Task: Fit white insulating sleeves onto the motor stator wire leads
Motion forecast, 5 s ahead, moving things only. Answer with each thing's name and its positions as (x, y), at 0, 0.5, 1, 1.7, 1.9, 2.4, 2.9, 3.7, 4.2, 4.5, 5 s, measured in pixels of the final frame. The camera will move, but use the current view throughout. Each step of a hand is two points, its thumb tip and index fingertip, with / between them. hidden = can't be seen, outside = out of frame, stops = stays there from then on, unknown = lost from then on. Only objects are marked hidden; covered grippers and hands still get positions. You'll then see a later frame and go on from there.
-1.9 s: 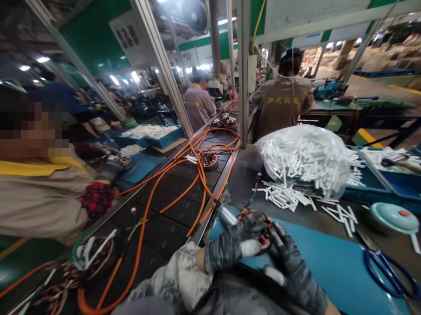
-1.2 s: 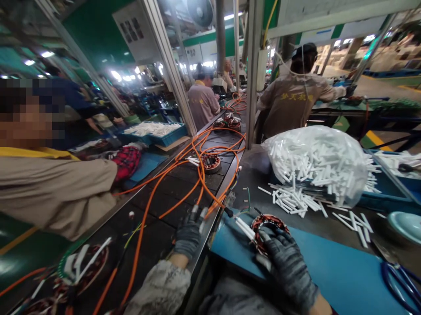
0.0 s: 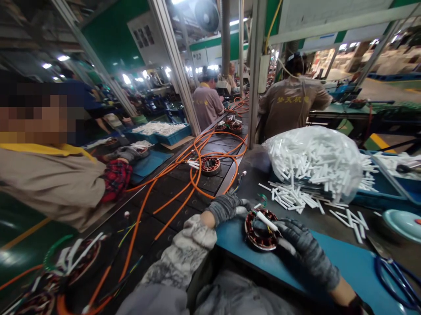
left hand: (248, 213)/(251, 206) (275, 228)/(273, 216) (267, 218)/(268, 211) (263, 223)/(260, 223) (261, 223)/(260, 224) (264, 223)/(257, 228) (263, 222)/(258, 227) (278, 232)/(264, 227) (270, 216)/(269, 200) (267, 230)/(267, 223) (259, 226)/(263, 225)
right hand: (279, 237)/(272, 224) (281, 220)/(275, 221) (283, 223)/(272, 212) (269, 226)/(265, 226) (267, 224)/(264, 226) (271, 226)/(265, 225) (276, 229)/(270, 224) (279, 226)/(274, 216) (290, 229)/(286, 224) (285, 238)/(279, 229) (269, 235)/(261, 226)

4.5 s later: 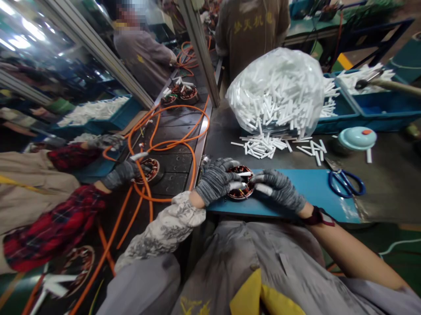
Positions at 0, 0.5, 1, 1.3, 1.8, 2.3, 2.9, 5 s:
copper-wound motor stator with orange cable: (239, 183) (233, 186) (229, 187) (231, 187) (231, 187) (233, 189) (229, 176) (230, 171)
left hand: (241, 184)/(241, 178) (234, 184)/(238, 181) (230, 186)/(236, 181) (232, 188)/(239, 182) (235, 185)/(242, 179) (251, 185)/(256, 169) (226, 189)/(226, 167) (242, 181)/(242, 165)
right hand: (256, 187)/(250, 180) (242, 189)/(235, 183) (234, 185)/(226, 182) (235, 186)/(231, 185) (235, 183)/(233, 182) (248, 178)/(243, 170) (233, 182)/(236, 175) (297, 152)/(296, 145)

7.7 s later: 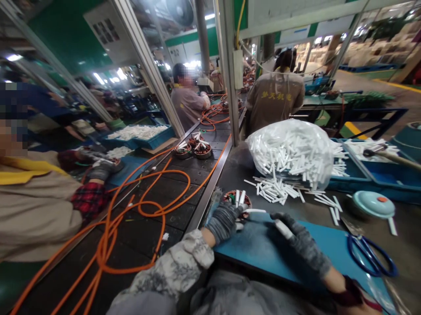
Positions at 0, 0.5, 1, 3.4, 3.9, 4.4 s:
copper-wound motor stator with orange cable: (236, 207) (177, 214) (101, 283) stops
copper-wound motor stator with orange cable: (203, 150) (203, 150) (203, 150) (227, 195) (221, 206) (221, 206)
white insulating sleeve: (256, 211) (189, 205) (147, 240) stops
left hand: (241, 224)/(246, 206) (180, 220)/(177, 207) (195, 198)/(192, 186) (240, 209)/(232, 198) (214, 171)/(211, 171) (215, 167)/(211, 166)
right hand: (276, 224)/(270, 219) (299, 252)/(291, 245) (295, 256)/(287, 245) (293, 253)/(289, 243) stops

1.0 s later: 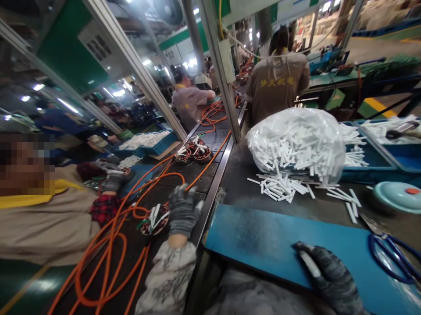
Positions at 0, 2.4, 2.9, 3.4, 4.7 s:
copper-wound motor stator with orange cable: (201, 153) (230, 196) (226, 207) (226, 207) (233, 218)
left hand: (198, 201)/(195, 190) (245, 209)/(236, 198) (215, 172)/(212, 172) (216, 168)/(212, 167) (214, 208)/(212, 203)
right hand: (305, 258)/(297, 246) (303, 255)/(299, 244) (303, 255)/(298, 244) (302, 255)/(297, 245) (234, 220)/(227, 207)

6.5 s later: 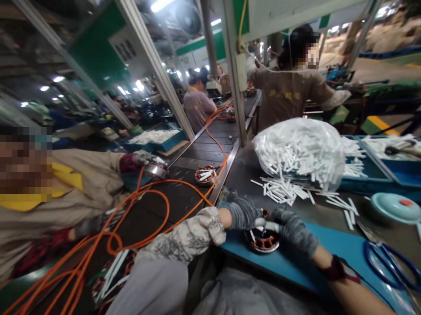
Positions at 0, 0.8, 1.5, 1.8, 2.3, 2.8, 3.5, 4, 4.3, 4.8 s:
copper-wound motor stator with orange cable: (263, 234) (261, 236) (260, 239) (262, 239) (259, 238) (257, 236) (264, 237) (259, 230) (253, 216) (252, 214)
left hand: (266, 223)/(256, 219) (267, 221)/(268, 210) (263, 234)/(260, 229) (266, 235)/(270, 224) (261, 234)/(272, 218) (257, 218)/(268, 216) (271, 235)/(271, 227) (243, 228)/(249, 211) (245, 226)/(253, 214) (252, 231)/(255, 220)
right hand: (264, 223)/(268, 225) (269, 240)/(259, 228) (266, 233)/(260, 232) (267, 232)/(261, 230) (268, 238)/(263, 233) (266, 234)/(258, 225) (280, 232)/(277, 224) (264, 255)/(261, 252) (260, 228)/(265, 231) (275, 218)/(277, 235)

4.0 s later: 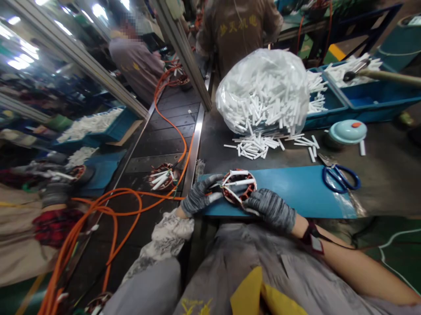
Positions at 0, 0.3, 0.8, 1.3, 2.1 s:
copper-wound motor stator with orange cable: (239, 188) (230, 178) (230, 176) (230, 171) (229, 170)
white insulating sleeve: hidden hidden hidden (304, 152) (246, 168)
left hand: (222, 193)/(225, 176) (223, 190)/(229, 177) (232, 191)/(233, 181) (233, 179)/(234, 171) (237, 180)/(233, 171)
right hand: (245, 207)/(243, 205) (237, 188)/(243, 188) (249, 174)/(254, 188) (298, 158)/(304, 158) (248, 172)/(244, 169)

